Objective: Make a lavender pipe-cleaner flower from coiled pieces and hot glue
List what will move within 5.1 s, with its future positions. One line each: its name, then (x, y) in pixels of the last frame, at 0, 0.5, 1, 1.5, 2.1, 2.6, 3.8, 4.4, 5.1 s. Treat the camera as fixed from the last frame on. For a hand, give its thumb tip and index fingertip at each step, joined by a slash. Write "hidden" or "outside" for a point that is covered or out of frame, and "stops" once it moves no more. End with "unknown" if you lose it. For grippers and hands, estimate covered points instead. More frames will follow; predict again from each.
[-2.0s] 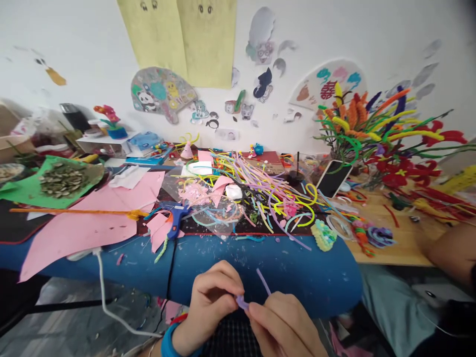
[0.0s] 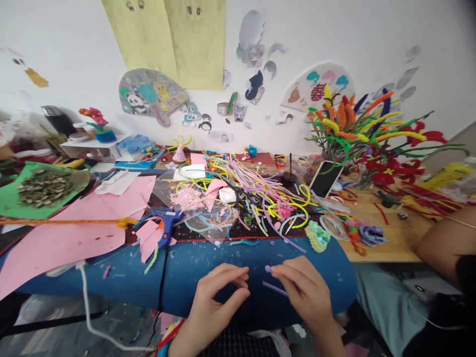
lavender pipe cleaner with coiled end: (269, 270) (279, 243) (272, 253) (274, 257) (271, 263) (270, 261) (266, 269) (263, 274) (259, 282)
left hand: (248, 289)/(252, 271) (240, 263)/(246, 266) (268, 252)/(275, 249) (259, 261)/(272, 254) (263, 262)/(269, 262) (270, 265)/(276, 262) (264, 261)/(264, 277) (261, 267)/(260, 284) (265, 272)/(249, 288)
right hand: (278, 271)/(271, 272) (285, 244)/(280, 247) (279, 253)/(274, 257) (280, 261)/(272, 261) (284, 269)/(275, 263) (288, 273)/(273, 262) (276, 272)/(269, 273) (280, 274)/(267, 277) (269, 277)/(261, 283)

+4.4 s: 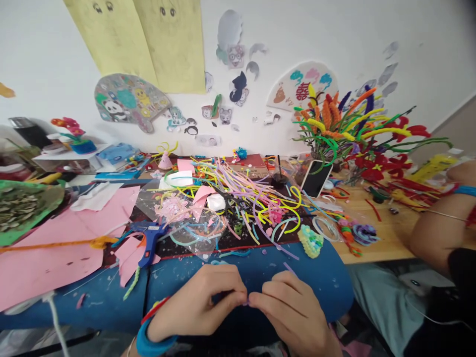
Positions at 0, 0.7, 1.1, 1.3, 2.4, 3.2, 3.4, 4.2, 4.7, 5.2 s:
lavender pipe cleaner with coiled end: (247, 300) (243, 310) (268, 255) (271, 253) (250, 276) (245, 276) (243, 275) (243, 278) (243, 278) (240, 290)
left hand: (244, 291)/(244, 312) (249, 298)/(234, 316) (238, 277)/(236, 296) (236, 279)/(233, 298) (244, 275)/(249, 277) (240, 273)/(244, 273) (238, 270)/(244, 270) (236, 273)/(248, 275) (241, 280)/(249, 271) (239, 289)/(246, 291)
right hand: (264, 300)/(251, 304) (253, 304)/(245, 310) (273, 257)/(268, 260) (277, 253)/(272, 255) (255, 275)/(252, 282) (253, 280)/(244, 276) (255, 280)/(247, 279) (254, 288)/(243, 278) (253, 283)/(245, 278) (254, 295)/(247, 290)

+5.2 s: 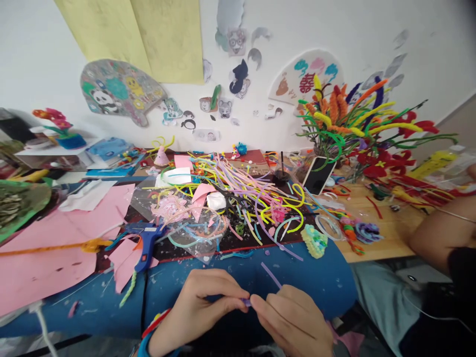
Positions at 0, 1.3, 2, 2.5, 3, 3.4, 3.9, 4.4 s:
lavender pipe cleaner with coiled end: (248, 302) (248, 301) (247, 282) (252, 278) (257, 281) (257, 278) (277, 254) (276, 256)
left hand: (247, 303)/(254, 303) (245, 302)/(254, 300) (244, 285)/(252, 285) (247, 285)/(253, 278) (254, 280)/(254, 283) (254, 279)/(254, 281) (270, 258)/(276, 251) (270, 252)/(273, 255)
right hand: (263, 307)/(255, 303) (259, 305)/(251, 300) (258, 285)/(248, 285) (262, 279)/(252, 280) (265, 277)/(258, 284) (265, 274)/(257, 284) (285, 255)/(279, 257) (284, 255)/(277, 257)

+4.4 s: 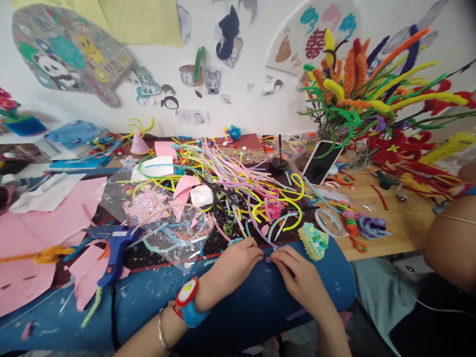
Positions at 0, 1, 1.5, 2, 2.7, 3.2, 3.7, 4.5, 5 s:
lavender pipe cleaner with coiled end: (269, 260) (253, 288) (221, 321) (200, 330) (199, 352) (198, 348) (201, 343) (205, 336) (205, 340)
left hand: (261, 256)/(265, 259) (251, 289)/(259, 283) (220, 321)/(218, 318) (205, 332)/(206, 319) (198, 347)/(204, 346) outside/(203, 347) (201, 335)/(201, 338) (205, 336)/(206, 342) (206, 343)/(203, 350)
right hand: (277, 260)/(269, 262) (263, 287)/(257, 292) (229, 329)/(220, 331) (214, 346)/(201, 347) (217, 353)/outside outside outside (223, 342)/(209, 350) (220, 351)/outside

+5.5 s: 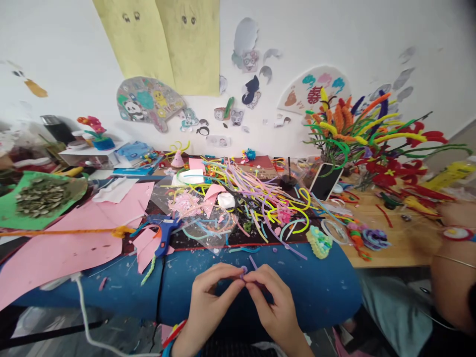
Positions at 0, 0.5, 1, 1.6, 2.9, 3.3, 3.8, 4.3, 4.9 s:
lavender pipe cleaner with coiled end: (244, 272) (238, 274) (240, 276) (240, 286) (237, 280) (238, 272) (239, 269) (240, 269) (238, 279)
left hand: (242, 279)/(245, 276) (237, 283)/(234, 278) (237, 281)/(240, 279) (236, 280)/(241, 280) (238, 273)/(240, 281) (238, 270)/(240, 278) (239, 268)/(238, 274) (244, 273)/(241, 274) (238, 283)/(240, 287)
right hand: (252, 282)/(244, 286) (244, 290)/(235, 286) (247, 286)/(235, 287) (244, 295)/(240, 297) (250, 280)/(239, 277) (248, 271)/(243, 275) (249, 277)/(240, 276) (250, 273)/(243, 268) (249, 283)/(242, 287)

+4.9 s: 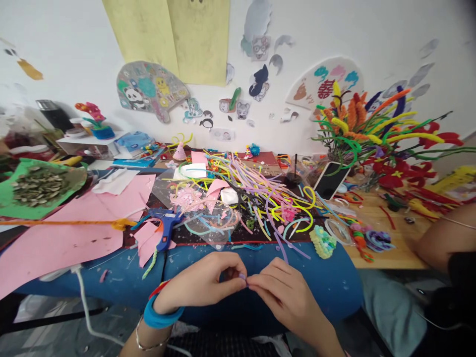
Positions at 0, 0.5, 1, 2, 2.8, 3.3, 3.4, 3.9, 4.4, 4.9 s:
lavender pipe cleaner with coiled end: (244, 279) (247, 272) (250, 282) (251, 285) (255, 271) (252, 273) (253, 269) (254, 277) (252, 296) (252, 288)
left hand: (244, 282)/(245, 287) (251, 276)/(250, 272) (249, 283)/(249, 282) (249, 285)/(247, 285) (250, 277)/(246, 272) (251, 275)/(245, 269) (251, 273)/(247, 264) (248, 273)/(251, 279) (243, 295)/(247, 304) (247, 288)/(248, 295)
right hand: (255, 284)/(248, 287) (261, 278)/(253, 282) (258, 281)/(253, 284) (261, 285)/(253, 289) (264, 271)/(253, 267) (261, 274)/(253, 276) (264, 271)/(254, 274) (262, 276)/(254, 284) (254, 289)/(256, 298) (255, 285)/(255, 292)

